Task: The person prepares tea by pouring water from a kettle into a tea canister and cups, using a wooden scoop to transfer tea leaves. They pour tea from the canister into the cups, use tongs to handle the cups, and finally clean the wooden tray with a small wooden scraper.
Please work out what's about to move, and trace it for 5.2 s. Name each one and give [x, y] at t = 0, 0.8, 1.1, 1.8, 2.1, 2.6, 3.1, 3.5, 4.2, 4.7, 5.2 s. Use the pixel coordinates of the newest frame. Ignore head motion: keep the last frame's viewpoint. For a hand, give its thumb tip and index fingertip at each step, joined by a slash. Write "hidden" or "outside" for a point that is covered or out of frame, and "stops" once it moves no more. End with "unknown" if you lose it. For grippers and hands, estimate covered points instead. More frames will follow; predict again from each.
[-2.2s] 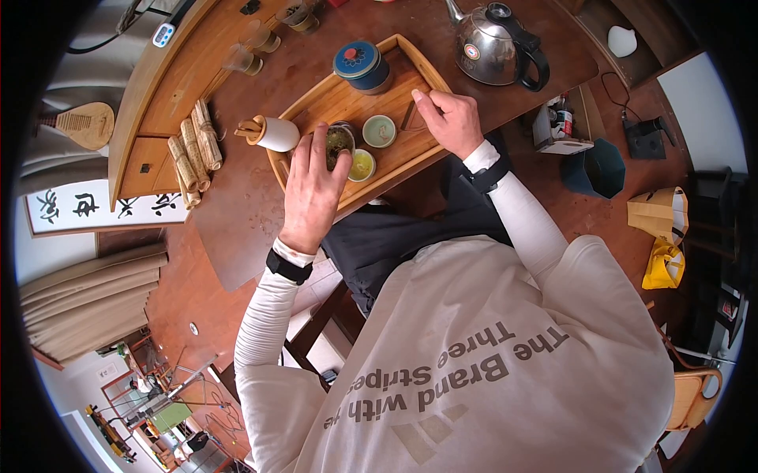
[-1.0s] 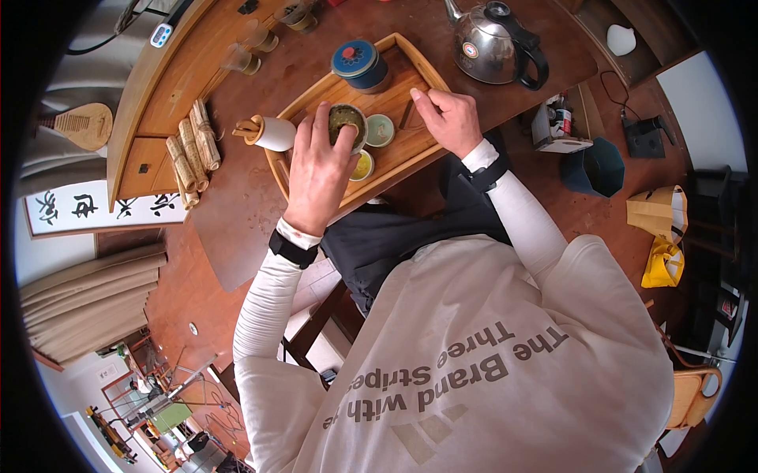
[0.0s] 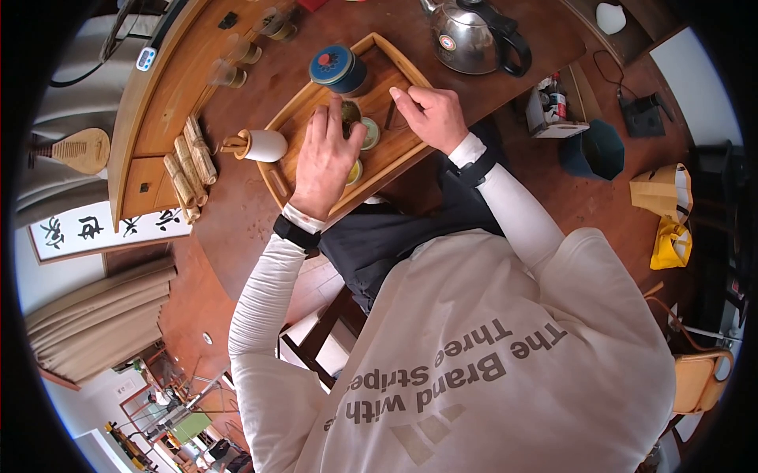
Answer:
patterned gaiwan bowl: [345, 117] [337, 120] [337, 120] [336, 121] [336, 122] [336, 121] [335, 121] [335, 121] [335, 122] [337, 119] [270, 112]
gaiwan lid with red knob: [347, 115] [348, 116] [348, 116] [347, 117] [347, 118] [347, 118] [347, 118] [347, 119] [347, 119] [347, 116] [268, 111]
left hand: [345, 142]/[352, 128] [365, 139]/[368, 130] stops

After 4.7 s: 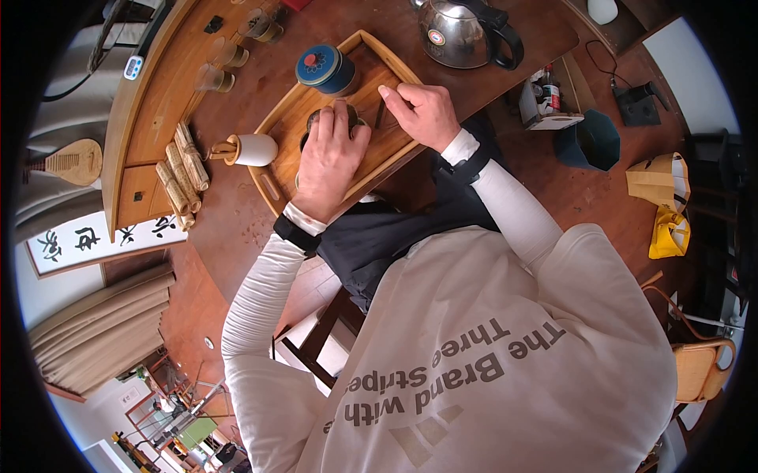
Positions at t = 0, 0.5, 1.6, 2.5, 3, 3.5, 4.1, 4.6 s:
patterned gaiwan bowl: [326, 121] [256, 117] [279, 124] [274, 129] stops
gaiwan lid with red knob: [335, 117] [255, 115] [279, 121] [274, 125] stops
pale green teacup: [301, 180] [301, 180] [301, 180] [305, 183] [306, 183] [252, 183] [218, 182] [225, 179]
left hand: [351, 142]/[354, 130] [281, 122]/[250, 123] [286, 131]/[261, 122] [322, 194]/[290, 180] [321, 189]/[293, 179] [271, 188]/[244, 180] [236, 186]/[212, 177] [245, 185]/[215, 173]

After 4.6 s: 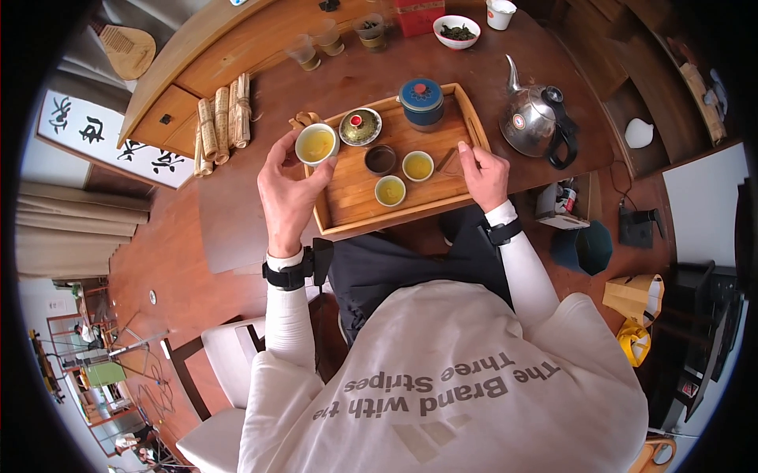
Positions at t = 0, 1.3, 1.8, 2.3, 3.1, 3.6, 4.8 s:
pale green teacup: [316, 144] [361, 142] [358, 152] [352, 132] [357, 182] stops
pale green teacup: [390, 190] [390, 190] [390, 190] [390, 190] [390, 190] [391, 190] [366, 151]
left hand: [331, 160]/[302, 134] [376, 162]/[350, 131] [359, 167]/[350, 136] [346, 148]/[346, 114] [367, 193]/[344, 173] [398, 203]/[376, 181] [368, 166]/[363, 135]

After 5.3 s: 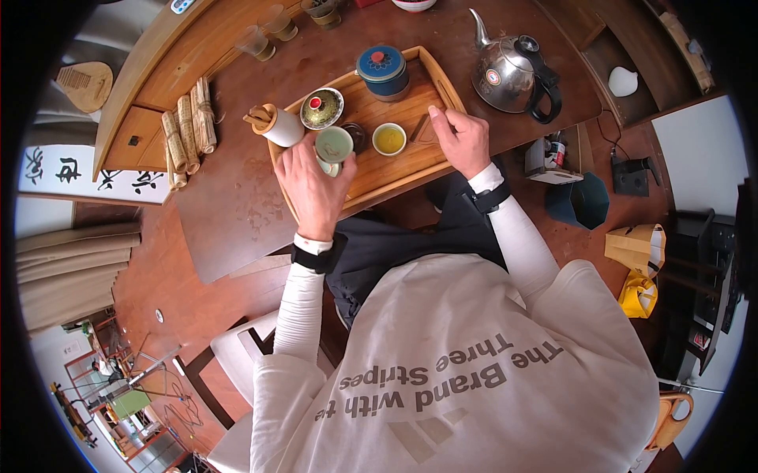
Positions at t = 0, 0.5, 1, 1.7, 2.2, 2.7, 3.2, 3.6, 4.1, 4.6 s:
pale green teacup: [333, 144] [361, 171] [367, 175] stops
pale green teacup: [388, 140] [388, 140] [388, 140] [388, 137] [448, 70] [520, 52] [540, 54] [427, 112] [393, 143] [390, 144]
left hand: [347, 158]/[319, 135] [372, 181]/[344, 163] [391, 158]/[361, 132] [397, 150]/[375, 128] [462, 87]/[432, 58] [517, 59]/[526, 34] [535, 48]/[557, 38] [441, 126]/[421, 96] [400, 157]/[381, 132] [359, 155]/[327, 134]
right hand: [429, 112]/[446, 129] [440, 107]/[458, 127] [560, 70]/[558, 77] [558, 73]/[550, 69] [557, 85]/[551, 78] stops

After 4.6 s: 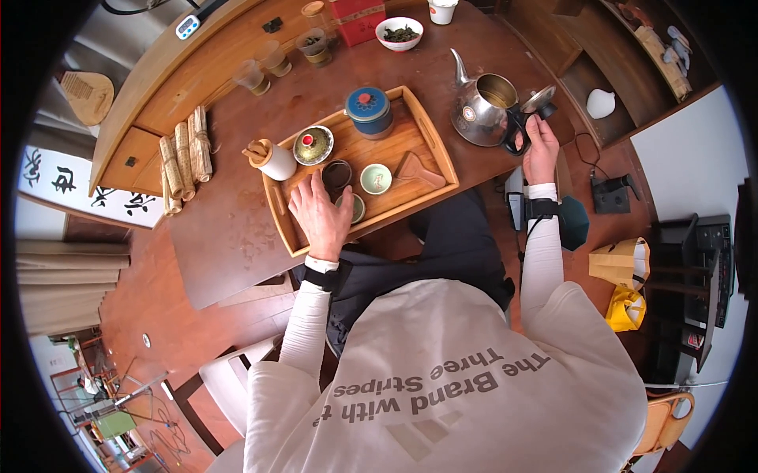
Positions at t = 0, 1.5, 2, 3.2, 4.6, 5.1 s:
dark brown teacup: [336, 175] [483, 84] [515, 89] [335, 172] stops
left hand: [347, 189]/[319, 170] [487, 100]/[472, 68] [501, 75]/[534, 64] [355, 180]/[322, 164] [339, 228]/[291, 207] [348, 220]/[304, 206]
right hand: [530, 118]/[523, 111] [527, 118]/[520, 114] [527, 118]/[519, 115] [531, 114]/[521, 110] [507, 124]/[523, 96] [388, 194]/[391, 174]

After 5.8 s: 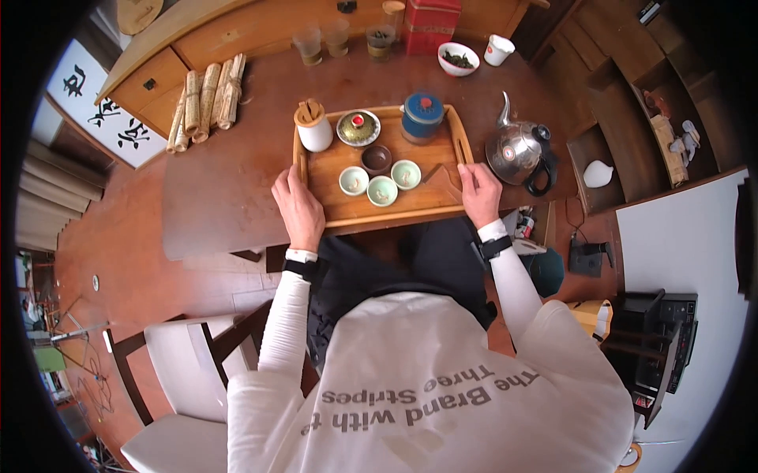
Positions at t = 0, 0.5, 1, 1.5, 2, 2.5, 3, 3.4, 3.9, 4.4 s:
left hand: [305, 186]/[296, 164] [305, 198]/[295, 168] [219, 203]/[204, 195] [206, 210]/[193, 206] [206, 209]/[193, 207] unknown
right hand: [461, 168]/[465, 172] [460, 165]/[462, 167] [350, 125]/[348, 110] [355, 107]/[358, 96] [355, 111]/[357, 108] [353, 114]/[356, 105] [355, 135]/[354, 124] [351, 128]/[348, 120] [344, 122]/[339, 115] [350, 114]/[351, 112]

